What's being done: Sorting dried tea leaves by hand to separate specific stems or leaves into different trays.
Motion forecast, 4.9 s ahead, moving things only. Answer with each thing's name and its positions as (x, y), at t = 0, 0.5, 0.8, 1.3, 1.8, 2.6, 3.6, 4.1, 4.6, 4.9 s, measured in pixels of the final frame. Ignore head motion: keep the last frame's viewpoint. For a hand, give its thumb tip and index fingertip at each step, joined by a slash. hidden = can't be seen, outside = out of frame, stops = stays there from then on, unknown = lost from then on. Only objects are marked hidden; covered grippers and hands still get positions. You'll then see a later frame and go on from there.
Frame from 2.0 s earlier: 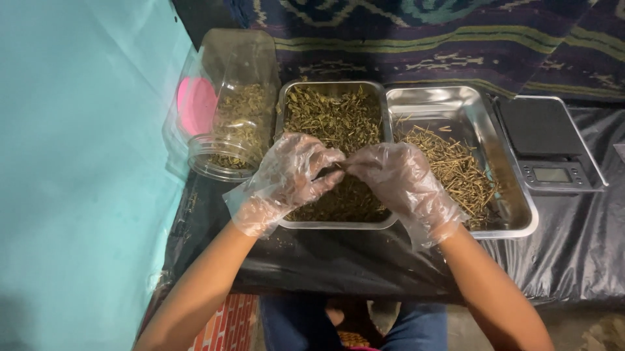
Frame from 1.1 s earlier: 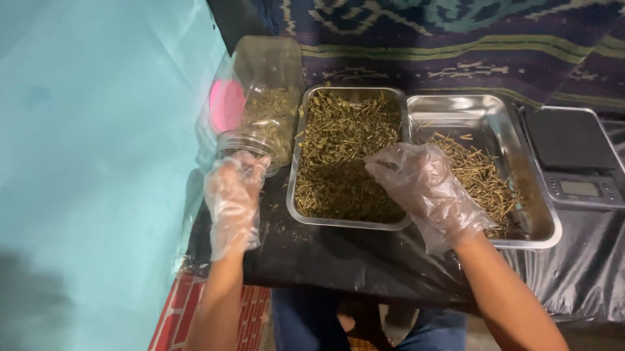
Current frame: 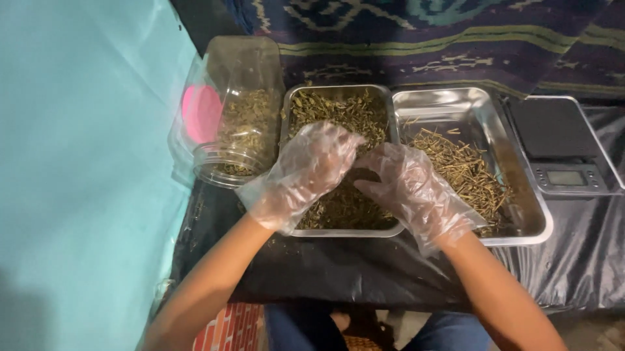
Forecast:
left hand: (350, 150)/(352, 145) (339, 159)/(349, 149) (346, 157)/(351, 148) (354, 163)/(350, 155) (357, 167)/(351, 169) (356, 159)/(342, 169) (355, 161)/(363, 152) (320, 138)/(317, 147) (336, 150)/(332, 153) (335, 152)/(333, 156)
right hand: (359, 182)/(359, 166) (373, 164)/(372, 160) (357, 177)/(358, 174) (373, 162)/(371, 164) (367, 168)/(367, 169) (372, 165)/(365, 166) (376, 166)/(370, 164) (370, 165)/(368, 155) (431, 149)/(420, 136) (483, 117)/(461, 130)

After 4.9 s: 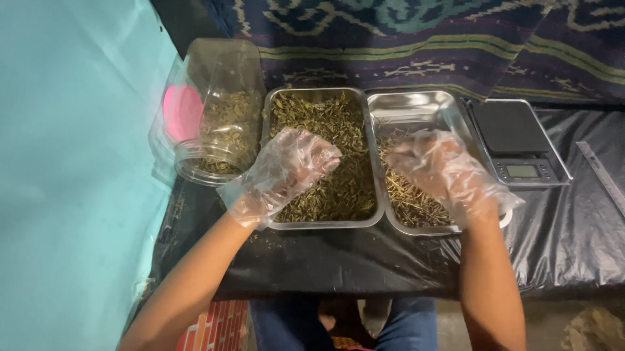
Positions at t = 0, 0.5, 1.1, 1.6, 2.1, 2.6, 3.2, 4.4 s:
left hand: (316, 150)/(314, 154) (317, 134)/(315, 145) (308, 129)/(315, 139) (322, 140)/(318, 152) (296, 135)/(302, 140) (314, 140)/(308, 144) (308, 136)/(302, 137) (327, 175)/(329, 168)
right hand: (448, 115)/(428, 125) (361, 170)/(362, 168) (372, 142)/(365, 146) (348, 163)/(350, 164) (419, 122)/(418, 121) (350, 172)/(353, 170) (350, 173)/(352, 169) (386, 150)/(379, 150)

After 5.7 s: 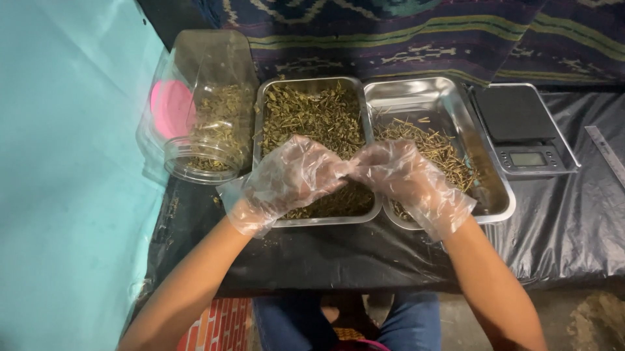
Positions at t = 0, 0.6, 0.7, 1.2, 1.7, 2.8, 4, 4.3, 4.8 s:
left hand: (342, 170)/(339, 166) (300, 185)/(296, 183) (272, 192)/(276, 193) (221, 176)/(217, 175) (257, 178)/(293, 158) (338, 159)/(340, 157) (324, 149)/(318, 147) (325, 169)/(316, 166) (293, 130)/(295, 141)
right hand: (374, 165)/(379, 164) (354, 159)/(352, 162) (353, 162)/(351, 164) (353, 168)/(351, 167) (351, 171)/(348, 168) (343, 170)/(344, 166) (389, 131)/(391, 135) (400, 120)/(407, 131) (401, 135)/(410, 146)

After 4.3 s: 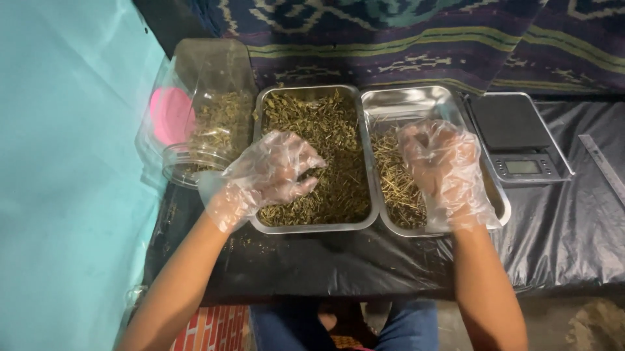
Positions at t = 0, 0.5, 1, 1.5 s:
left hand: (322, 176)/(312, 172) (290, 137)/(292, 148) (304, 133)/(309, 141) (297, 139)/(305, 148)
right hand: (395, 128)/(403, 138) (397, 142)/(406, 152) (363, 158)/(364, 154) (347, 173)/(349, 168)

